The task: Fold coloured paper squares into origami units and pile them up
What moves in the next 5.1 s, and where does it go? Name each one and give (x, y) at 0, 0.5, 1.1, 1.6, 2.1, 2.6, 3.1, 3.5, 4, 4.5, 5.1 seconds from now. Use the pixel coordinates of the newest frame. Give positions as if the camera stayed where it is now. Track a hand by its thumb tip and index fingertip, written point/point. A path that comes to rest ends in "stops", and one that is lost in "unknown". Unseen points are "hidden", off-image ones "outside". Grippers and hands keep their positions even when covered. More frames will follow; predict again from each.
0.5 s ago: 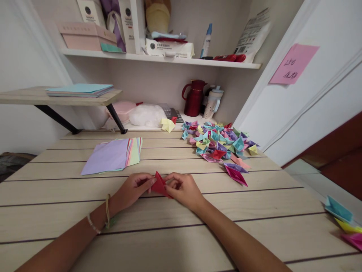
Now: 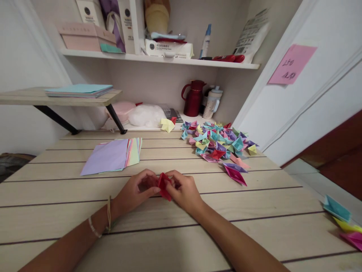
red folded origami paper: (163, 186) (159, 177) (158, 181) (159, 179) (160, 184) (163, 183) (156, 182) (157, 184) (158, 182) (163, 175) (160, 176)
left hand: (159, 190)/(159, 183) (153, 180)/(154, 174) (152, 179)/(154, 176) (155, 180)/(156, 181) (154, 180)/(156, 181) (156, 181)/(154, 179) (154, 178)/(157, 178) (155, 182)/(158, 184) (152, 174)/(152, 176) (154, 175)/(152, 176) (156, 178)/(157, 179)
right hand: (168, 185)/(163, 180) (164, 185)/(162, 176) (166, 180)/(164, 177) (163, 184)/(159, 181) (163, 185)/(159, 181) (169, 182)/(164, 179) (164, 182)/(162, 179) (165, 184)/(162, 183) (166, 182)/(164, 183) (163, 180)/(168, 174) (167, 175)/(167, 172)

